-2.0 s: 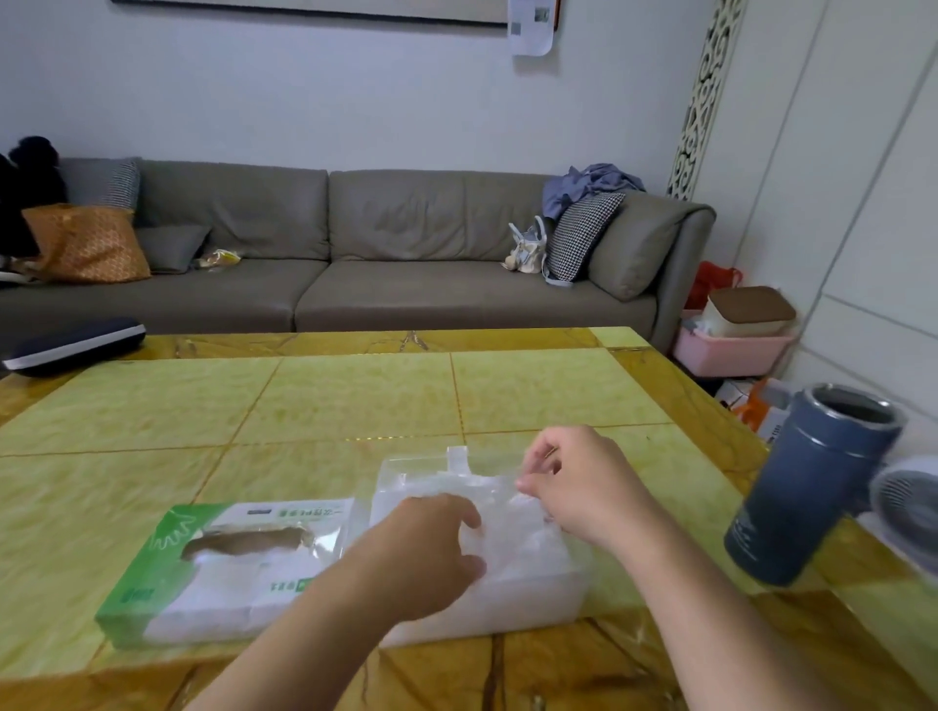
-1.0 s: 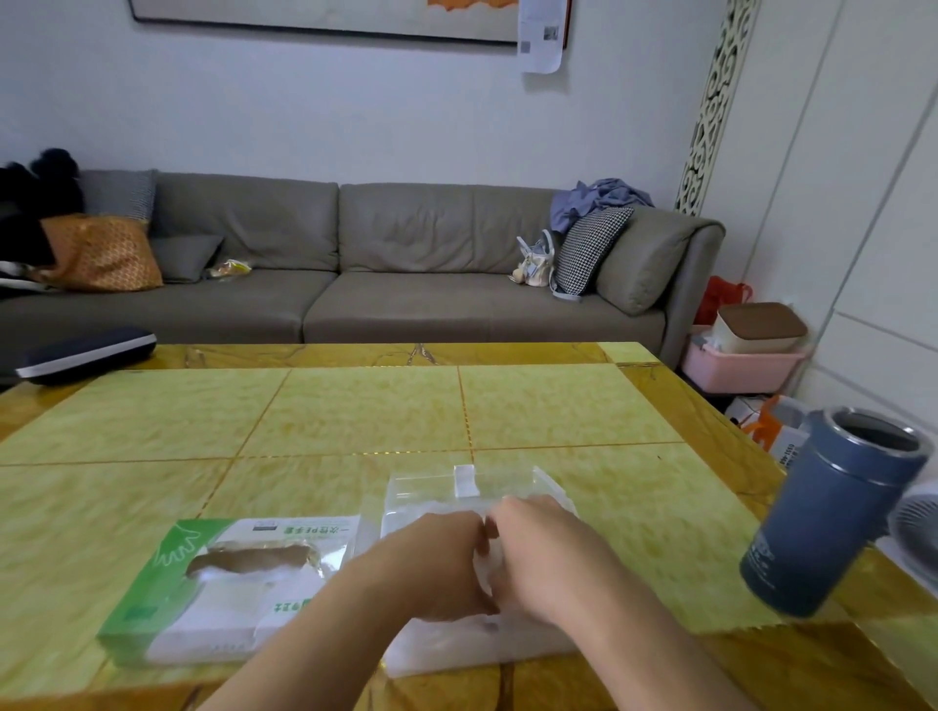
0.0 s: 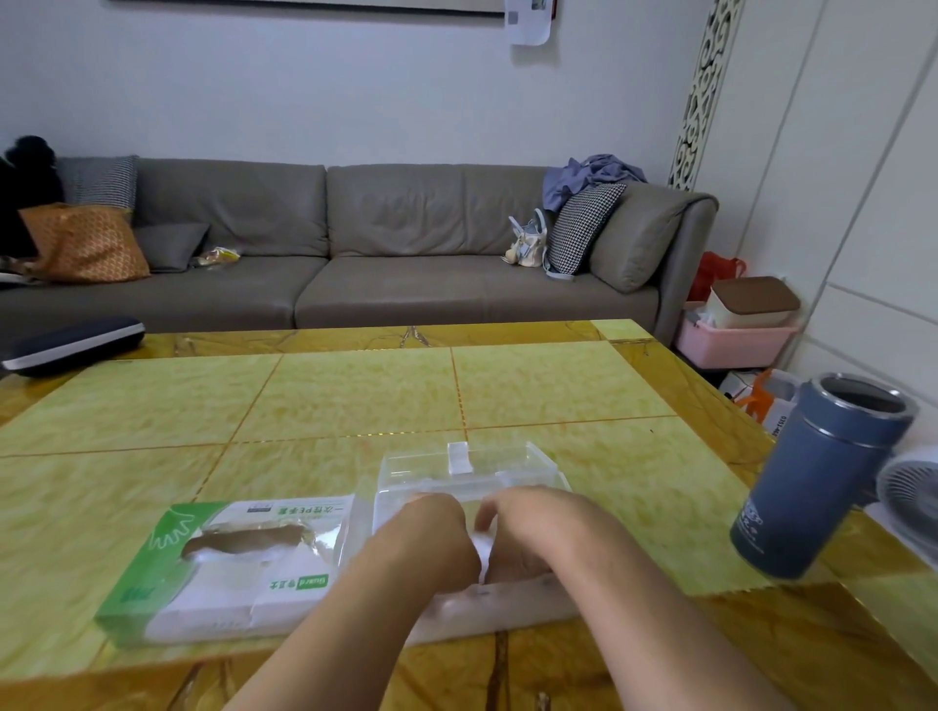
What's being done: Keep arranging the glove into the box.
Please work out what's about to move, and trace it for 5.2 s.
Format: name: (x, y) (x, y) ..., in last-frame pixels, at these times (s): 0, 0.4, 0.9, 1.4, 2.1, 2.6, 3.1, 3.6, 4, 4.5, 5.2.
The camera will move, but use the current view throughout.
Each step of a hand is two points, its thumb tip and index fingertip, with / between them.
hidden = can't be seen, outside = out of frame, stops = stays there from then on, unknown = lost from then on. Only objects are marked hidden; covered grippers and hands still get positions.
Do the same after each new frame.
clear disposable plastic glove: hidden hidden hidden hidden (250, 521) (242, 494) (277, 503) (219, 450) (235, 454) (308, 458) (340, 483)
left hand: (456, 564)/(446, 547) (456, 562)/(446, 547) (436, 531)/(449, 493) (226, 541)/(263, 544) (218, 479)/(234, 485) (203, 447)/(225, 468) (267, 465)/(288, 483) (100, 391)/(167, 390) (94, 407)/(166, 390) (293, 474)/(295, 482) (260, 457)/(279, 463)
right hand: (497, 580)/(488, 537) (488, 589)/(473, 522) (495, 494)/(469, 485) (298, 572)/(265, 570) (308, 576)/(272, 572) (308, 573)/(267, 566) (313, 592)/(293, 601) (311, 593)/(288, 596) (332, 454)/(351, 418) (365, 460)/(371, 468) (405, 471)/(416, 476)

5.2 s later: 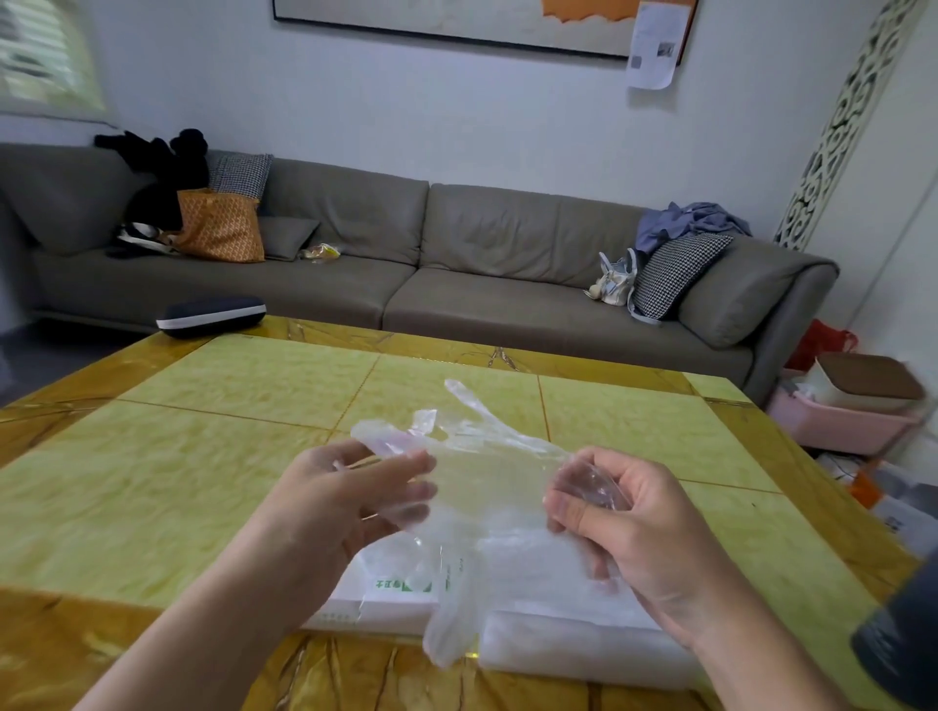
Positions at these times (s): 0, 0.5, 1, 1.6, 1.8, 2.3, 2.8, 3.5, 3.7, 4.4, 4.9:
clear disposable plastic glove: (484, 498) (491, 514) (464, 520) (464, 540) (467, 538) (489, 509) (549, 444) (607, 544) (616, 554) (598, 586) (587, 581)
left hand: (422, 459)/(424, 466) (433, 442)/(401, 398) (377, 438)/(400, 444) (422, 447)/(421, 447) (422, 443)/(422, 432) (401, 410)/(383, 389) (551, 535)/(539, 570) (627, 541)/(641, 503) (617, 597)/(607, 531) (595, 621)/(585, 585) (576, 582)/(567, 555)
right hand: (545, 500)/(559, 508) (550, 506)/(566, 512) (540, 519)/(551, 523) (529, 539)/(543, 547) (535, 537)/(548, 546) (564, 500)/(553, 513) (622, 449)/(607, 462) (643, 533)/(651, 547) (659, 523)/(674, 551) (630, 561)/(633, 561) (588, 605)/(592, 577)

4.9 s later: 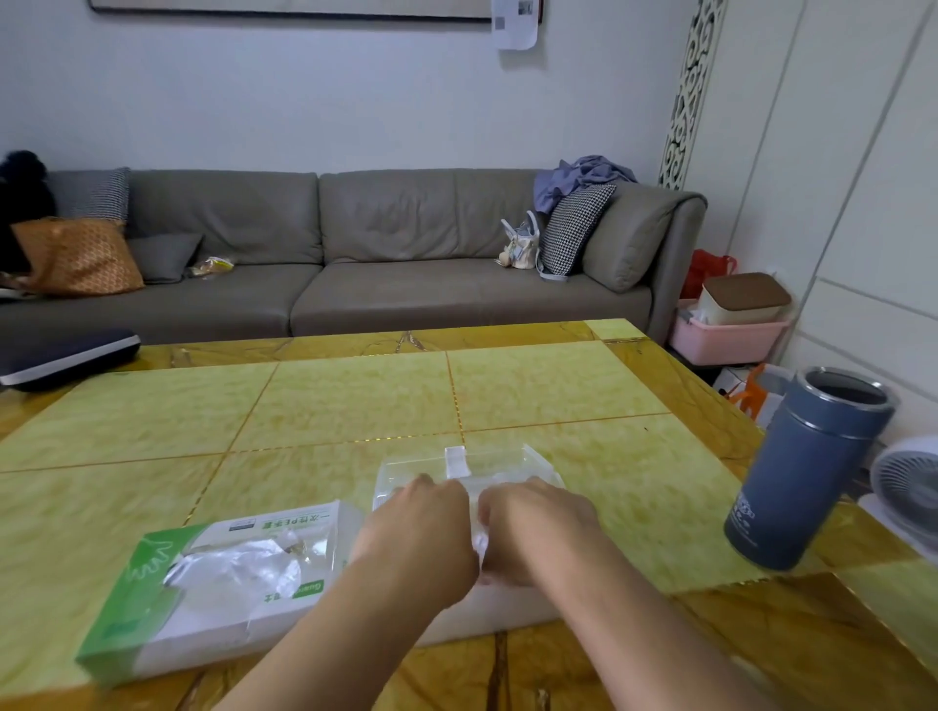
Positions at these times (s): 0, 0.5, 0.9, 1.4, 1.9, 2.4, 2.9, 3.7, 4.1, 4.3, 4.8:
clear disposable plastic glove: (234, 566) (234, 566) (234, 566) (233, 551) (231, 536) (278, 475) (290, 478) (327, 492) (293, 457) (296, 471) (284, 448)
left hand: (465, 543)/(456, 519) (459, 573)/(430, 504) (446, 562)/(446, 534) (242, 527)/(298, 466) (203, 494)/(215, 506) (253, 484)/(265, 450) (233, 479)/(268, 496) (259, 488)/(287, 504) (229, 469)/(263, 474) (221, 468)/(260, 472) (226, 461)/(276, 440)
right hand: (482, 561)/(487, 534) (501, 579)/(493, 525) (494, 580)/(493, 533) (467, 500)/(413, 501) (269, 555)/(233, 532) (312, 481)/(288, 489) (356, 458)/(349, 491) (417, 432)/(424, 419) (348, 450)/(362, 455) (386, 458)/(390, 458) (338, 477)/(343, 503)

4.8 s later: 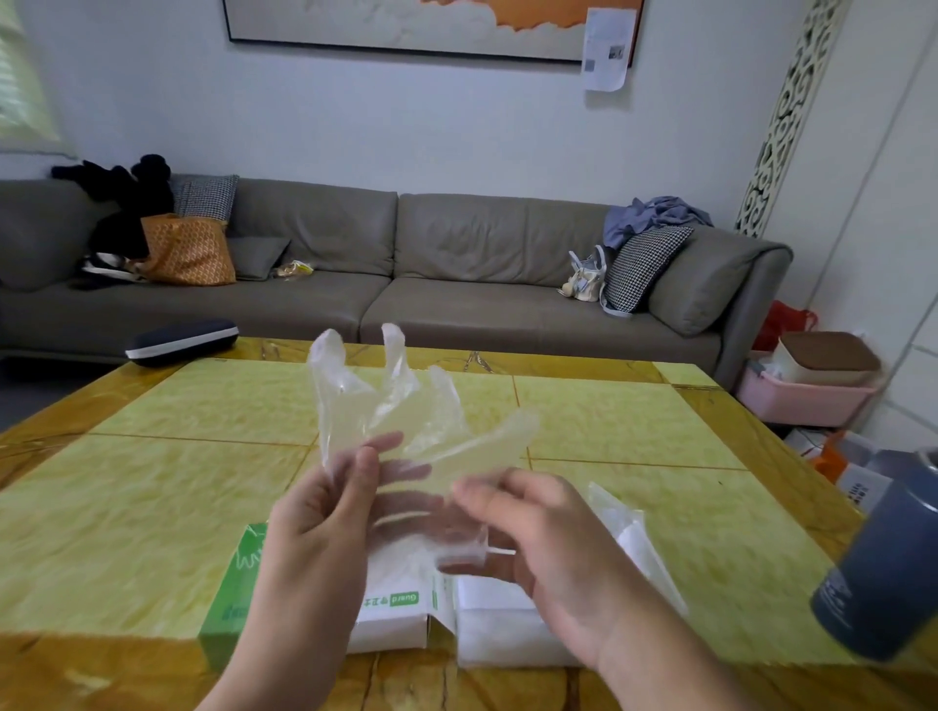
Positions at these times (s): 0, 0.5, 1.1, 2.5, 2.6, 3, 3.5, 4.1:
clear disposable plastic glove: (418, 454) (554, 477) (586, 537) (545, 561) (548, 566) (558, 574) (538, 584) (547, 585)
left hand: (366, 459)/(406, 446) (545, 582)/(552, 618) (597, 487)/(621, 483) (569, 594)/(554, 536) (553, 575)/(543, 521) (542, 590)/(530, 575) (497, 576)/(514, 547) (500, 580)/(504, 564)
right hand: (459, 488)/(453, 513) (620, 453)/(620, 450) (607, 498)/(600, 505) (568, 567)/(551, 536) (569, 566)/(545, 524) (555, 603)/(547, 555) (567, 621)/(564, 572) (564, 614)/(554, 558)

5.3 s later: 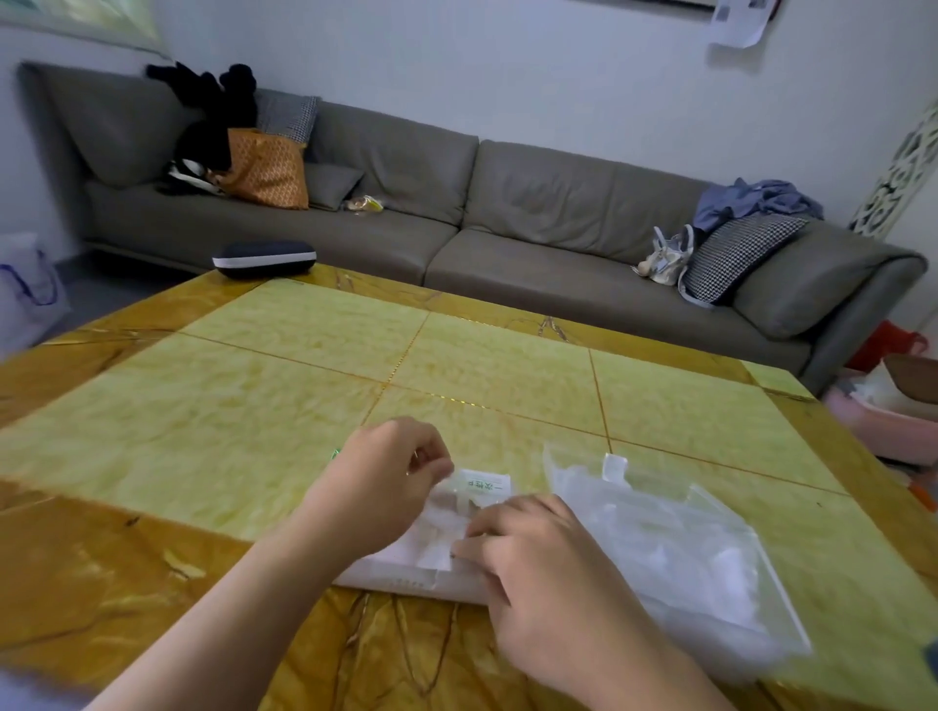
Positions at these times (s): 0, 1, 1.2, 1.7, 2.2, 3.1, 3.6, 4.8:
clear disposable plastic glove: (437, 510) (469, 456) (477, 469) (564, 486) (572, 501) (566, 489) (562, 481) (710, 551)
left hand: (446, 459)/(447, 472) (421, 381)/(442, 405) (425, 389)/(452, 413) (489, 373)/(537, 437) (506, 455)/(520, 463) (497, 446)/(501, 454) (456, 399)/(499, 446) (720, 492)/(715, 502)
right hand: (490, 574)/(444, 556) (502, 578)/(488, 586) (521, 529)/(489, 510) (617, 447)/(608, 450) (671, 424)/(636, 444) (669, 411)/(638, 437) (619, 462)/(603, 467) (752, 505)/(748, 523)

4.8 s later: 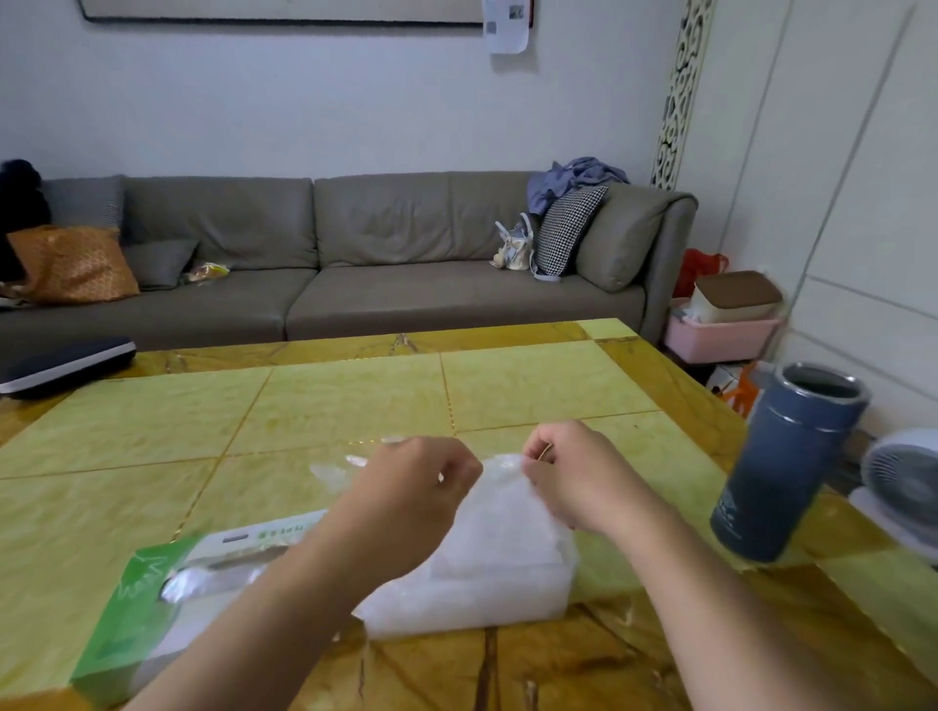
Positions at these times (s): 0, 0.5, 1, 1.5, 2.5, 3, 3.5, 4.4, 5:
clear disposable plastic glove: (491, 513) (503, 530) (466, 529) (464, 537) (472, 551) (473, 545) hidden hidden hidden
clear disposable plastic glove: hidden hidden hidden hidden hidden hidden hidden (221, 574) (213, 535)
left hand: (472, 461)/(479, 470) (486, 565)/(464, 509) (484, 559)/(464, 498) (444, 550)/(430, 518) (446, 571)/(424, 560) (443, 551)/(432, 558) (379, 507)/(408, 474) (219, 508)/(223, 522) (201, 480)/(212, 511)
right hand: (529, 457)/(526, 475) (562, 478)/(557, 459) (507, 538)/(484, 503) (519, 549)/(491, 523) (501, 572)/(495, 551) (496, 558)/(490, 529) (480, 484)/(450, 493) (282, 605)/(243, 589) (285, 613)/(255, 604)

